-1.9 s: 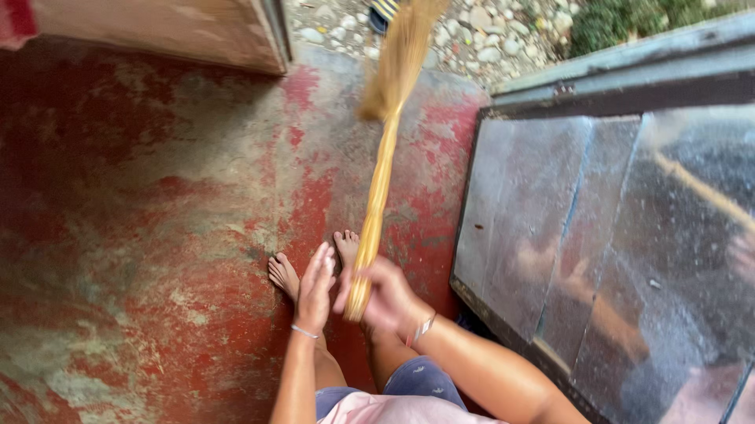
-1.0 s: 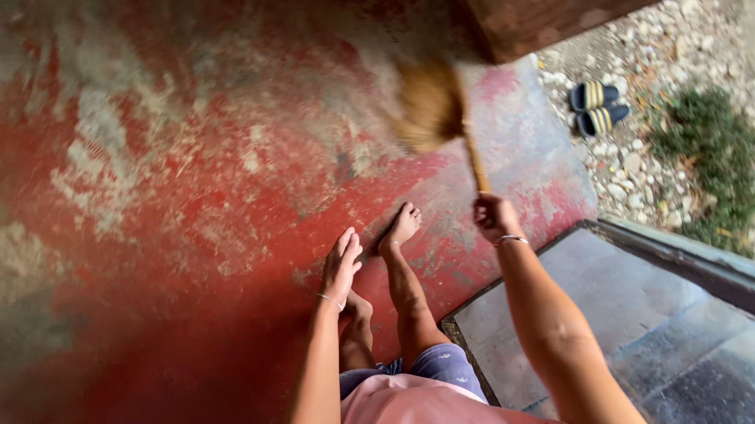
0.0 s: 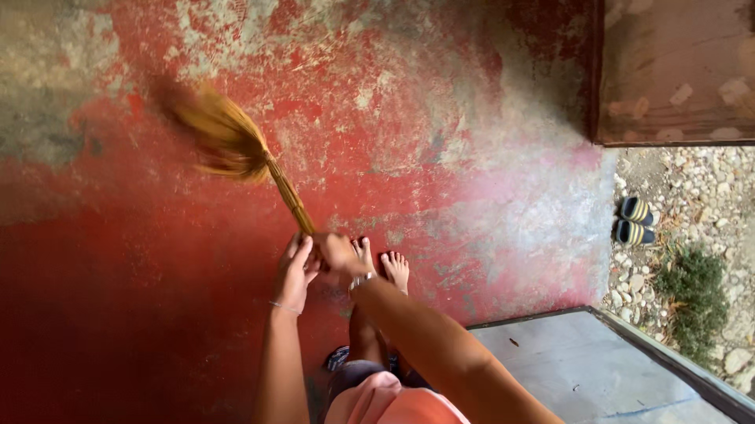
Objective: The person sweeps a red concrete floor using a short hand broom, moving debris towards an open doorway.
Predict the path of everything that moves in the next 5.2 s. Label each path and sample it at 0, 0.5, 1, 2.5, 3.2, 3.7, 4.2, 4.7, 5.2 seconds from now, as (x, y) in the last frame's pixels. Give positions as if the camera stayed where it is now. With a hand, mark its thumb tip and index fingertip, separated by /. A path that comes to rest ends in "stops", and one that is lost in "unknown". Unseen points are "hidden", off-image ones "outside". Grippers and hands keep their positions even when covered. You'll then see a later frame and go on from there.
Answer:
short straw hand broom: (272, 167) (432, 160) (339, 240) outside (155, 345) outside outside (51, 409) outside
left hand: (306, 241)/(310, 237) (366, 264)/(364, 253) (286, 331)/(293, 311) outside outside outside outside outside outside
right hand: (313, 235)/(309, 245) (463, 215)/(462, 219) (312, 343)/(307, 353) outside (209, 341)/(213, 343) outside outside (88, 396)/(92, 396) outside

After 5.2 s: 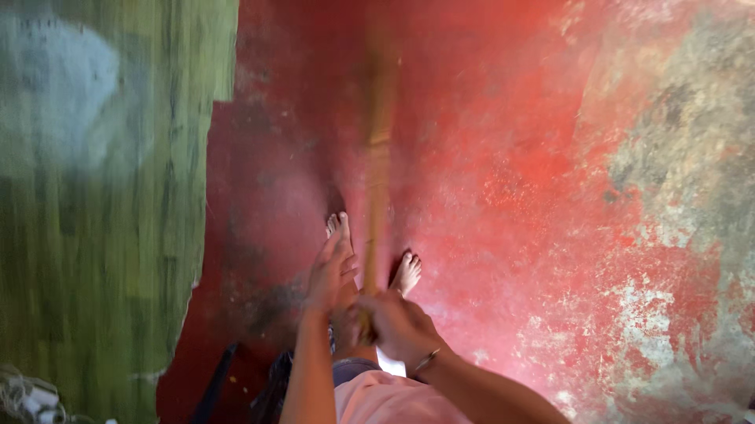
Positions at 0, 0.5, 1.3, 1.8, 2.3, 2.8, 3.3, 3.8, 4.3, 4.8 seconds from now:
short straw hand broom: (379, 159) (315, 133) (446, 77) (332, 30) (525, 44) outside outside outside outside outside
left hand: (343, 248)/(341, 235) (303, 178)/(305, 176) (316, 130)/(320, 130) (362, 55)/(354, 60) (437, 43)/(426, 53) outside outside outside outside outside
right hand: (358, 300)/(358, 303) (342, 186)/(339, 183) (364, 171)/(358, 178) (351, 95)/(346, 94) (522, 117)/(520, 122) (473, 9)/(460, 18) outside outside outside outside

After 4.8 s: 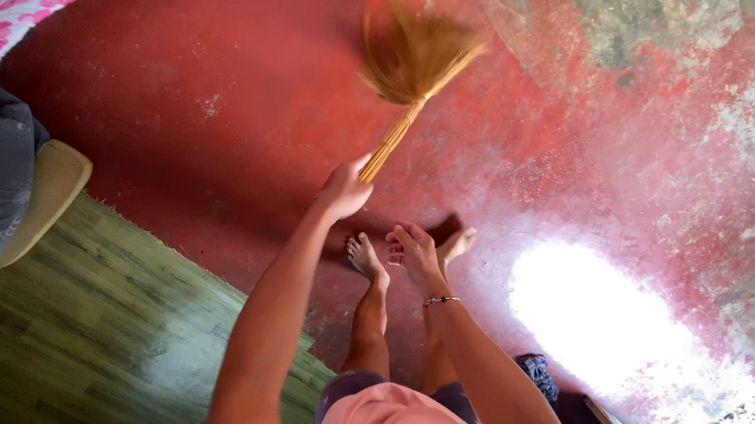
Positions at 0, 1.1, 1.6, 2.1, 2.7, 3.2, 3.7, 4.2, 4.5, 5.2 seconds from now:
short straw hand broom: (416, 107) (510, 70) (686, 108) (561, 71) (698, 148) outside (696, 22) outside outside outside
left hand: (362, 186)/(366, 155) (496, 144)/(484, 122) (581, 207)/(572, 175) (550, 202)/(524, 158) (621, 197)/(585, 159) (703, 86)/(653, 68) (692, 57)/(639, 55) (732, 39)/(681, 34) outside outside
right hand: (397, 228)/(392, 225) (535, 219)/(519, 220) (583, 185)/(562, 202) (544, 158)/(536, 174) (681, 209)/(668, 211) (673, 145)/(660, 153) (668, 119)/(654, 110) outside outside outside

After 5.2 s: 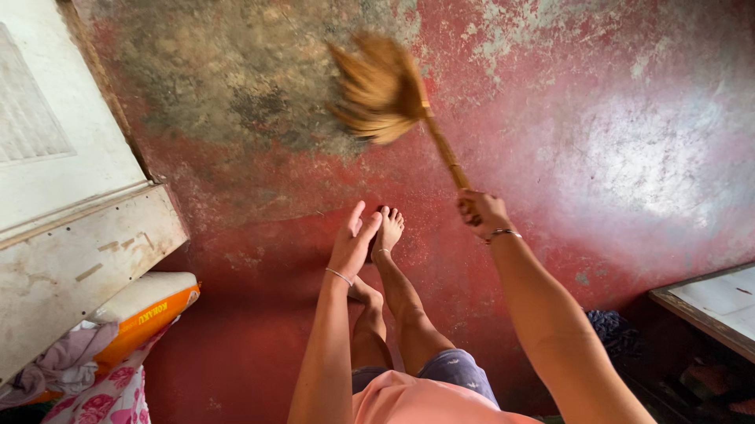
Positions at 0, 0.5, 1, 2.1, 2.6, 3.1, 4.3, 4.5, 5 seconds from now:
short straw hand broom: (427, 115) (485, 71) (165, 135) outside outside outside outside (610, 3) (631, 156)
left hand: (374, 216)/(359, 202) (330, 206)/(319, 195) (211, 176)/(219, 177) (205, 104)/(211, 104) (204, 41)/(209, 45) outside outside outside (496, 0)/(501, 7)
right hand: (461, 193)/(458, 198) (406, 191)/(410, 194) (220, 201)/(226, 206) (276, 97)/(272, 97) (221, 51)/(230, 59) (459, 13)/(451, 19) (530, 54)/(525, 61) (548, 39)/(549, 54) (479, 123)/(484, 143)

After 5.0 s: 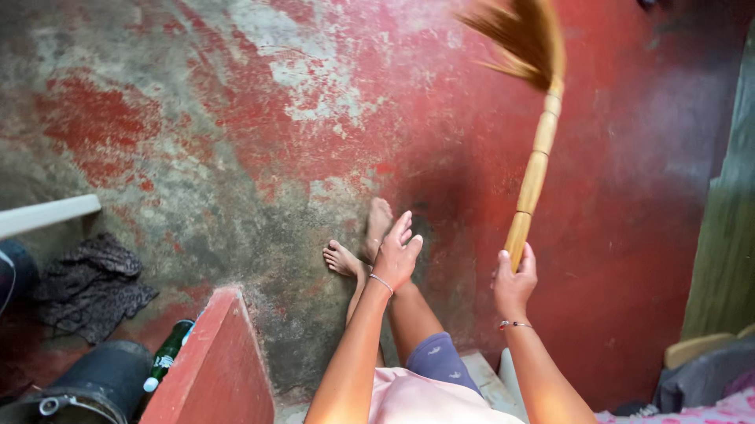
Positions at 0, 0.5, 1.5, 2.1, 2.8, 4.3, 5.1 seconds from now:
short straw hand broom: (552, 104) (460, 184) (577, 91) (494, 102) outside outside outside
left hand: (417, 239)/(406, 214) (411, 216)/(401, 194) (427, 137)/(418, 126) (429, 97)/(422, 87) (431, 36)/(423, 34) outside outside/(419, 2)
right hand: (502, 251)/(514, 241) (446, 194)/(448, 197) (550, 207)/(546, 200) (472, 132)/(467, 137) (544, 110)/(529, 108) (631, 32)/(620, 33) outside

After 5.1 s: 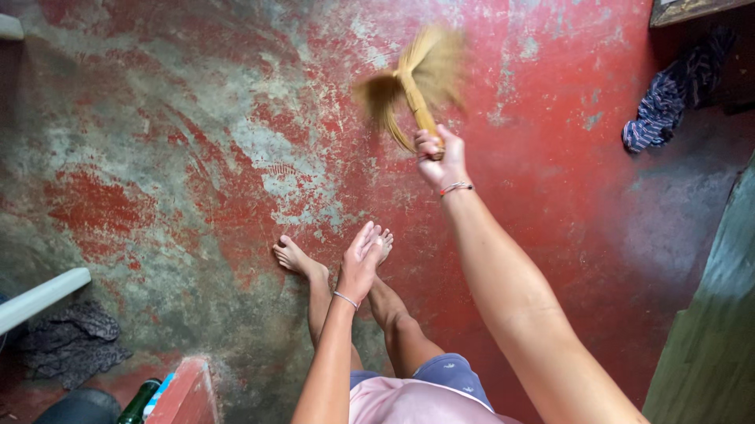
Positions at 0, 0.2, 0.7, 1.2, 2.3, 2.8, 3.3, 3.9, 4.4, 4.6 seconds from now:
short straw hand broom: (407, 80) (407, 59) (184, 202) (310, 115) (4, 223) (175, 95) (15, 164) outside (91, 25) outside
left hand: (378, 242)/(371, 224) (360, 243)/(352, 225) (233, 281)/(252, 267) (286, 236)/(290, 228) (103, 288)/(125, 271) (121, 260)/(142, 247) (52, 312)/(80, 285) (34, 286)/(61, 270) (91, 213)/(117, 205) (90, 188)/(110, 173)
right hand: (438, 126)/(426, 132) (423, 160)/(412, 165) (262, 309)/(267, 308) (357, 183)/(359, 193) (91, 307)/(95, 313) (232, 158)/(231, 165) (72, 311)/(75, 312) (74, 240)/(73, 238) (181, 78)/(182, 82) (166, 72)/(170, 78)

